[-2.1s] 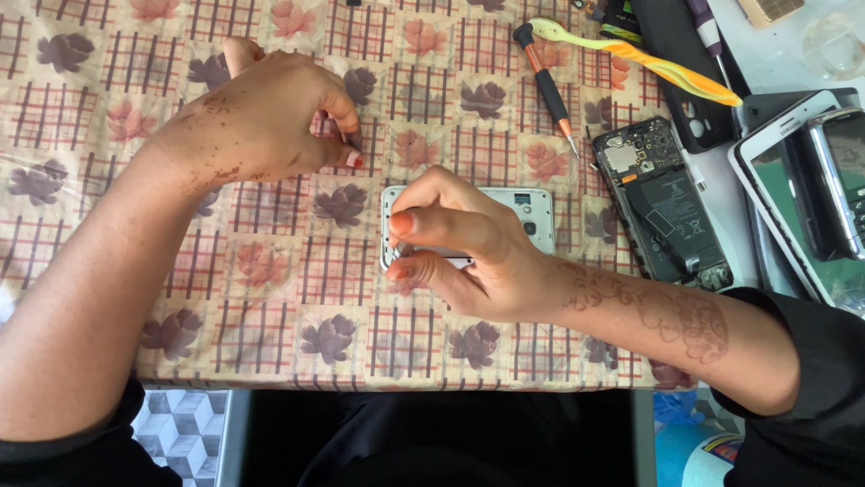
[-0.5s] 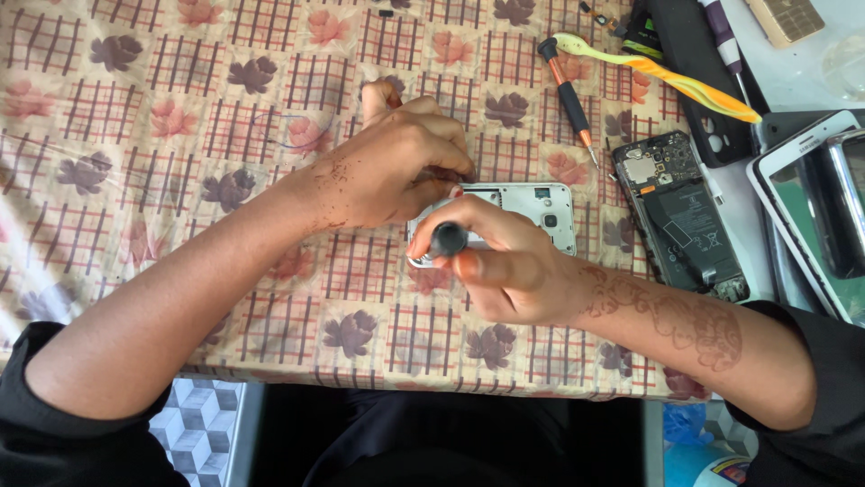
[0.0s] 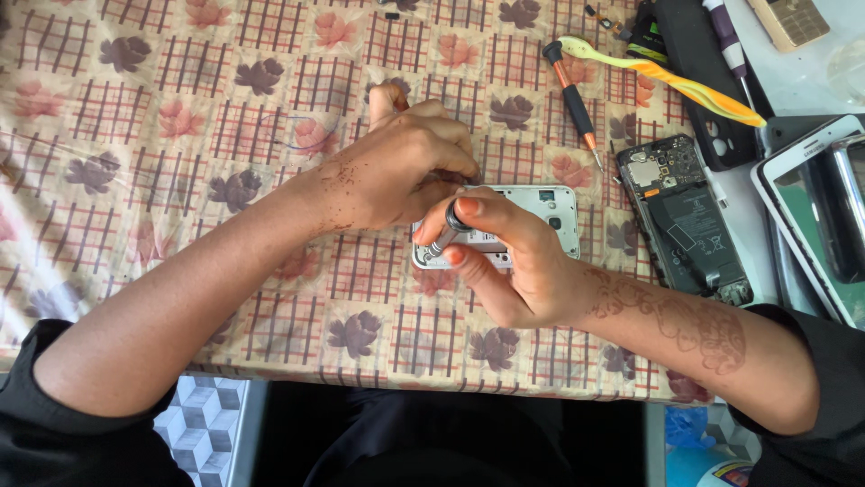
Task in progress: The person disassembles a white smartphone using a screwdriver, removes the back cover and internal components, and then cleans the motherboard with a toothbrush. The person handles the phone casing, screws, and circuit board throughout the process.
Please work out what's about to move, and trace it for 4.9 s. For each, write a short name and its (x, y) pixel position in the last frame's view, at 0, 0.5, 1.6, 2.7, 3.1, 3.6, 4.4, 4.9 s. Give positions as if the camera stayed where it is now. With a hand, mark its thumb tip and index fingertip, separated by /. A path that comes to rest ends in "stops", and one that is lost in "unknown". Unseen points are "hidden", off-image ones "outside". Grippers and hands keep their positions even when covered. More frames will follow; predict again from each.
silver precision screwdriver: (449, 231) (449, 230) (455, 233) (454, 253) (456, 246) (453, 252) (464, 249) (464, 231)
left hand: (460, 201)/(467, 187) (453, 209)/(467, 190) (449, 199)/(465, 184) (438, 247)/(472, 187) (434, 244)/(470, 185) (432, 241)/(471, 184) (416, 254)/(465, 188) (413, 259)/(465, 193)
right hand: (445, 260)/(450, 200) (440, 275)/(461, 218) (450, 255)/(454, 211) (437, 270)/(456, 256) (435, 268)/(453, 255) (447, 261)/(453, 233) (446, 273)/(474, 248) (458, 257)/(466, 224)

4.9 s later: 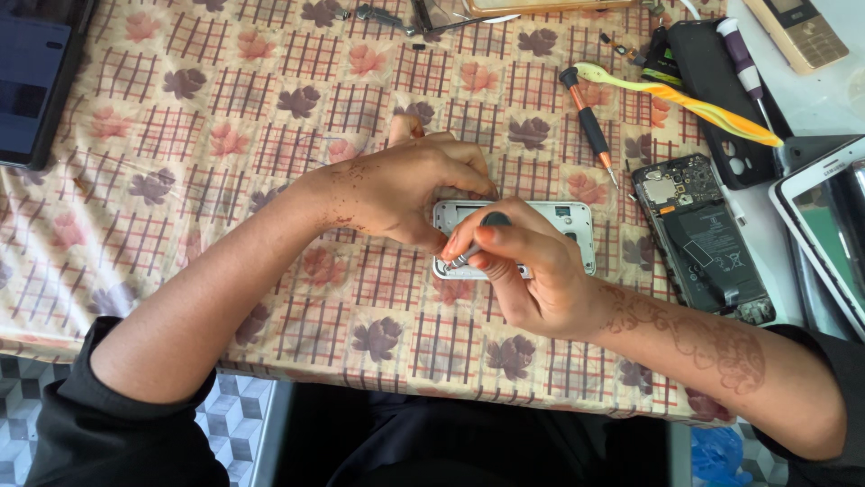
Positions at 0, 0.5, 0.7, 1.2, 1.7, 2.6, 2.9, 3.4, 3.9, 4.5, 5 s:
silver precision screwdriver: (480, 238) (476, 237) (475, 236) (494, 224) (491, 177) (460, 167) (447, 172) (449, 157) (453, 164) (462, 150) (471, 152)
left hand: (434, 271)/(484, 209) (434, 271)/(496, 204) (440, 249)/(478, 214) (428, 274)/(450, 257) (408, 204)/(411, 198) (399, 189)/(410, 179) (398, 192)/(410, 179) (407, 207)/(420, 179) (421, 262)/(428, 191) (425, 278)/(460, 183) (426, 276)/(451, 182)
right hand: (476, 266)/(480, 228) (475, 256)/(483, 204) (464, 266)/(460, 216) (488, 250)/(512, 186) (477, 206)/(517, 140) (447, 194)/(457, 134) (435, 196)/(439, 136) (445, 179)/(454, 114) (450, 179)/(457, 127) (451, 177)/(465, 116) (459, 182)/(477, 114)

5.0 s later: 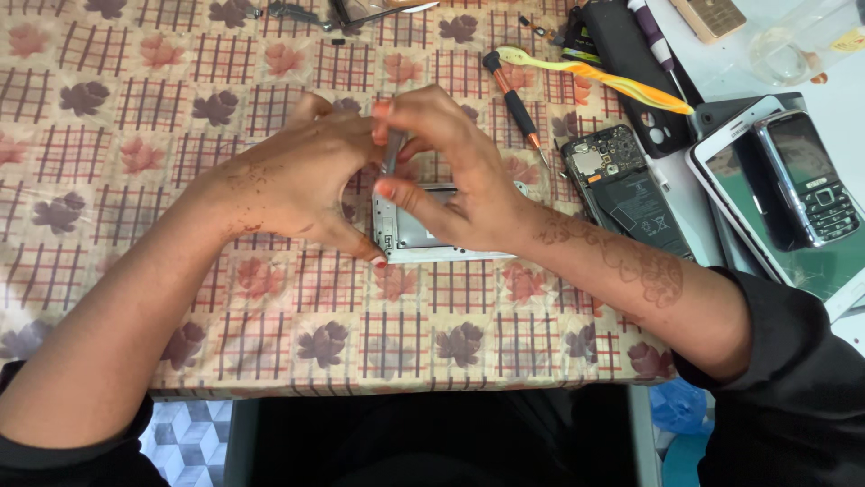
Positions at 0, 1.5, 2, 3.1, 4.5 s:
silver precision screwdriver: (392, 150) (375, 138) (385, 142) (384, 139) (528, 95)
left hand: (369, 280)/(387, 181) (345, 192)/(343, 171) (347, 178)/(358, 156) (373, 210)/(379, 173) (324, 186)/(334, 160)
right hand: (388, 182)/(388, 111) (388, 180)/(384, 102) (392, 180)/(396, 104) (388, 171)/(398, 91) (540, 117)/(545, 78)

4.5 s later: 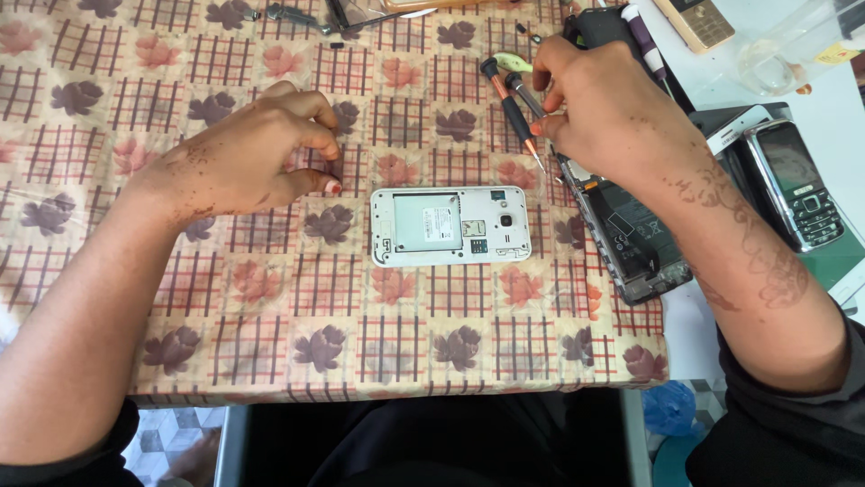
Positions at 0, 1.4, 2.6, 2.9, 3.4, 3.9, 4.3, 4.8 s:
silver precision screwdriver: (530, 101) (511, 113) stops
white smartphone casing frame: (450, 226) (456, 217) (453, 214) (451, 200) (470, 123) (452, 175) (443, 202) (435, 195)
left hand: (320, 188)/(331, 161) (437, 211)/(428, 155) (427, 205)/(450, 172) (420, 188)/(421, 173) (410, 172)/(402, 158) (442, 195)/(377, 66) (429, 205)/(412, 130) (429, 201)/(413, 123)
right hand: (538, 122)/(544, 84) (458, 225)/(480, 178) (454, 218)/(485, 147) (453, 209)/(506, 131) (446, 190)/(459, 136) (484, 185)/(466, 154) (454, 233)/(456, 177) (468, 215)/(476, 153)

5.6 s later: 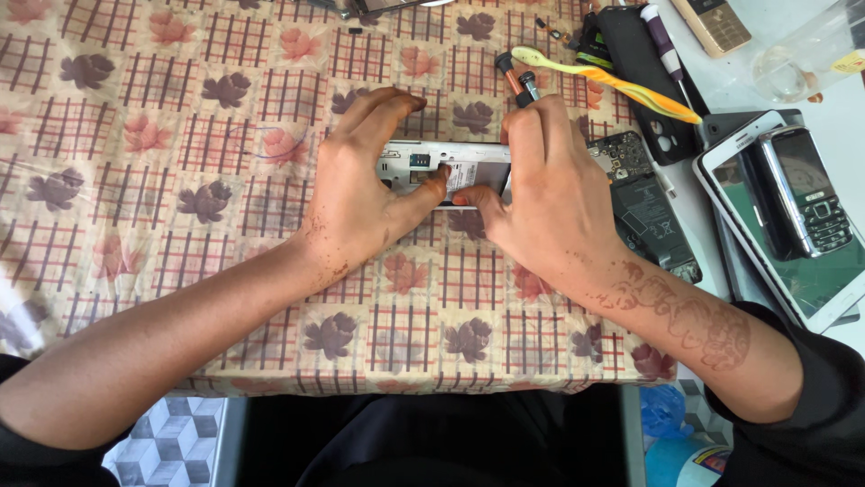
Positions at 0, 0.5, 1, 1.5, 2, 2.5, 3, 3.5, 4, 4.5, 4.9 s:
white smartphone casing frame: (446, 174) (446, 176) (449, 186) (439, 192) (455, 93) (456, 101) (466, 82) stops
black phone display chassis: hidden (444, 134) (443, 213) (443, 213) (443, 213) (440, 211) (443, 228) (439, 177) (443, 133) stops
blue-green motherboard: hidden hidden (414, 141) (414, 141) (414, 141) (395, 194) (396, 193) (355, 114) (422, 175) (450, 223) (448, 204)
yellow-orange toothbrush: (608, 78) (608, 78) (608, 78) (608, 78) (608, 78) (608, 78) (608, 78) (608, 78) (608, 78) (592, 89) (588, 47)
left hand: (435, 174)/(411, 100) (441, 176)/(401, 88) (439, 190)/(413, 90) (423, 174)/(395, 62) (421, 166)/(357, 19) (398, 243)/(435, 171) (396, 238)/(435, 190) (380, 141)/(373, 117) (410, 216)/(449, 154) (417, 258)/(467, 202) (414, 229)/(456, 186)
right hand: (476, 196)/(509, 129) (474, 179)/(502, 134) (471, 185)/(513, 159) (499, 152)/(524, 195) (539, 111)/(522, 102) (474, 162)/(486, 132) (498, 306)/(461, 205) (442, 262)/(475, 192) (530, 130)/(552, 120) (608, 116)/(606, 90) (607, 84)/(606, 53)

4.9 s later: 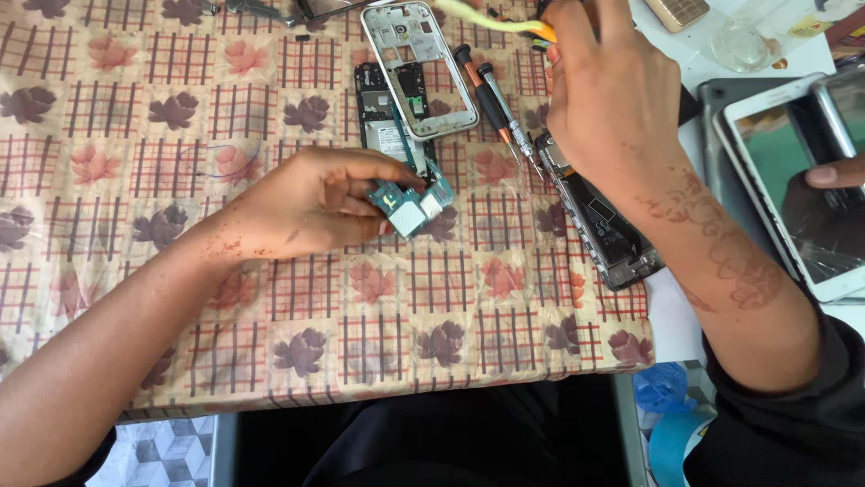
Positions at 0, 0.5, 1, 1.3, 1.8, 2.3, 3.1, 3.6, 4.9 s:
blue-green motherboard: (412, 204) (412, 235) (424, 253) (425, 259) (424, 262) (425, 265) stops
yellow-orange toothbrush: (538, 28) (489, 138) (523, 206) (528, 211) (518, 213) (513, 219) (518, 201) (514, 218) (512, 217)
left hand: (380, 233)/(419, 185) (389, 259)/(434, 214) (391, 261)/(420, 232) (395, 280)/(413, 245) (392, 283)/(410, 259) stops
right hand: (566, 64)/(559, 32) (493, 159)/(486, 135) (546, 218)/(529, 200) (548, 226)/(535, 201) (536, 229)/(529, 209) (532, 230)/(519, 212) (529, 218)/(529, 207) (534, 229)/(525, 211) (532, 221)/(527, 207)

